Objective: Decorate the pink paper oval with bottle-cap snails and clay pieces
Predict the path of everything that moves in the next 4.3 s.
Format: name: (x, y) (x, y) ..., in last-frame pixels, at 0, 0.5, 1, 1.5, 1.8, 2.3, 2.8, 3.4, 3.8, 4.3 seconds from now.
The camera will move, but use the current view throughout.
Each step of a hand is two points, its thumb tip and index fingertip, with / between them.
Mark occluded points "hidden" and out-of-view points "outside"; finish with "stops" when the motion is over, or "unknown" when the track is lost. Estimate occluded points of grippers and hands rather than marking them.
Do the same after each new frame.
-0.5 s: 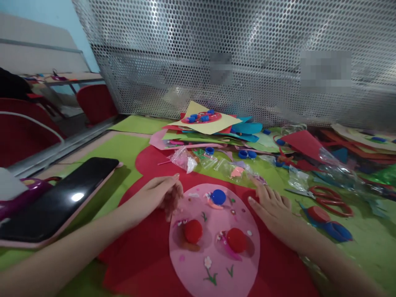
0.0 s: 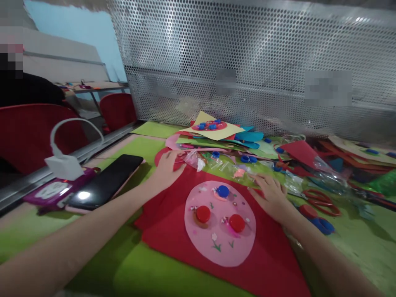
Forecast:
clear bag of white clay: (200, 164) (200, 164) (198, 167) (197, 168) (196, 169) stops
clear bag of purple clay: (259, 182) (259, 182) (259, 182) hidden hidden hidden hidden (214, 194) (214, 191) (213, 196)
left hand: (184, 164)/(184, 154) (188, 172)/(193, 164) (189, 167)/(190, 167) (197, 180)/(196, 165) (199, 185)/(202, 172) (186, 167)/(189, 165) (183, 164)/(185, 157) (203, 190)/(202, 190) (198, 184)/(198, 188) (202, 193)/(199, 196)
right hand: (251, 187)/(247, 176) (254, 187)/(249, 174) (254, 186)/(253, 173) (212, 184)/(210, 180) (214, 185)/(212, 189) (246, 170)/(249, 172) (250, 169)/(250, 175) (212, 190)/(204, 194) (216, 186)/(207, 192) (216, 194)/(211, 201)

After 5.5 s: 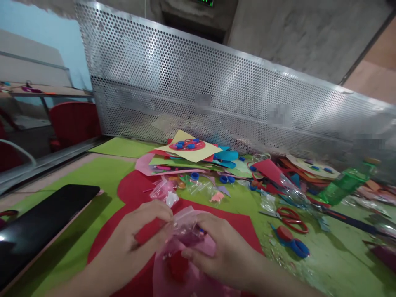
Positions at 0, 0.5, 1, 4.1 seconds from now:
clear bag of bright pink clay: (161, 190) (160, 191) (168, 197) (194, 217)
clear bag of white clay: (171, 199) (171, 201) (179, 210) hidden
clear bag of purple clay: (189, 229) (227, 191) hidden (230, 192)
left hand: (170, 224)/(171, 230) (160, 198)/(159, 183) (159, 202)/(163, 189) (187, 234)/(190, 217)
right hand: (184, 250)/(180, 239) (229, 193)/(226, 188) (215, 204)/(207, 195) (194, 239)/(196, 245)

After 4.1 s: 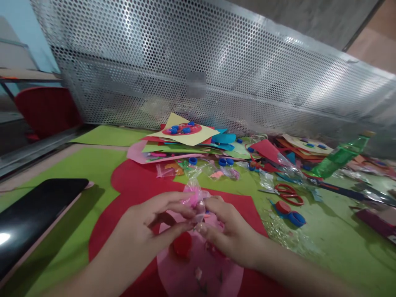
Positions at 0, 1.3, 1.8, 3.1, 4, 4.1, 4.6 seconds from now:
clear bag of bright pink clay: (194, 202) (192, 203) (189, 201) (188, 213) (198, 205) (198, 206) (199, 216)
left hand: (188, 219)/(190, 203) (177, 229)/(196, 218) (179, 221)/(195, 212) (168, 224)/(161, 238) (172, 204)/(174, 203) (172, 206)/(177, 203) (179, 218)/(186, 228)
right hand: (195, 224)/(199, 229) (200, 228)/(194, 233) (190, 228)/(184, 227) (202, 238)/(207, 252) (206, 208)/(202, 209) (205, 209)/(200, 206) (196, 226)/(197, 220)

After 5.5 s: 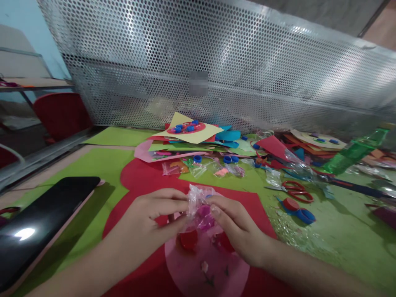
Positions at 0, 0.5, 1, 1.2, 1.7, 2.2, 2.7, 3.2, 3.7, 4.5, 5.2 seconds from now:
clear bag of bright pink clay: (202, 214) (201, 221) (199, 220) (199, 216) (198, 217) (200, 221) (199, 220) (232, 176) (237, 181) (231, 185) (230, 183)
left hand: (187, 215)/(192, 216) (190, 224)/(190, 228) (184, 219)/(186, 231) (185, 219)/(189, 226) (185, 219)/(183, 234) (183, 218)/(195, 231) (187, 219)/(202, 224) (179, 190)/(184, 187) (191, 214)/(193, 209) (194, 215)/(199, 195) (193, 216)/(200, 198)
right hand: (210, 205)/(211, 225) (207, 208)/(209, 226) (204, 211)/(205, 225) (205, 211)/(201, 222) (200, 218)/(198, 223) (196, 227)/(200, 227) (198, 219)/(199, 220) (235, 173)/(233, 182) (235, 175)/(239, 184) (231, 183)/(230, 185) (239, 178)/(234, 179)

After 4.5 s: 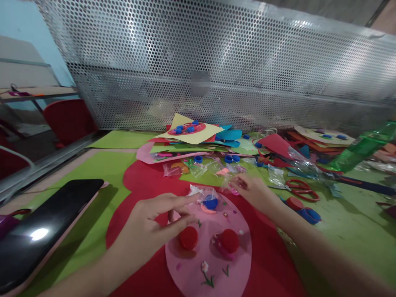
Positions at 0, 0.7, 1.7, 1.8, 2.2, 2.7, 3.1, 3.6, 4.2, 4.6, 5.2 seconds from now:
clear bag of bright pink clay: (232, 185) (231, 183) (232, 183) (231, 183) (231, 184) (232, 186) (233, 182) (243, 178) (241, 179) (241, 181) (241, 183)
left hand: (192, 216)/(198, 195) (192, 216)/(199, 199) (192, 220)/(200, 202) (192, 219)/(199, 207) (190, 215)/(199, 203) (191, 218)/(200, 197) (190, 216)/(200, 200) (191, 219)/(201, 208) (191, 218)/(201, 214) (189, 220)/(201, 214) (191, 221)/(204, 216)
right hand: (232, 183)/(231, 185) (239, 177)/(235, 179) (233, 187)/(227, 186) (232, 187)/(226, 186) (231, 188)/(226, 188) (229, 191)/(225, 183) (231, 184)/(228, 186) (241, 176)/(239, 181) (235, 179)/(237, 183) (238, 180)/(234, 183) (232, 183)/(235, 188)

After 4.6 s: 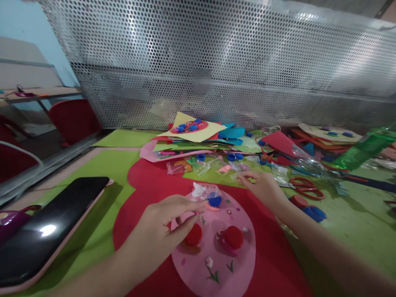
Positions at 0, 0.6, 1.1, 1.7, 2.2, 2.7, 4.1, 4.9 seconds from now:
left hand: (194, 216)/(205, 211) (195, 217)/(208, 213) (195, 218)/(207, 213) (197, 219)/(208, 211) (196, 219)/(208, 213) (199, 223)/(206, 208) (199, 218)/(207, 203) (199, 225)/(206, 212)
right hand: (241, 177)/(237, 180) (235, 180)/(239, 186) (237, 181)/(234, 182) (239, 180)/(236, 181) (242, 172)/(237, 178) (238, 176)/(239, 158) (258, 245)/(265, 249) unknown

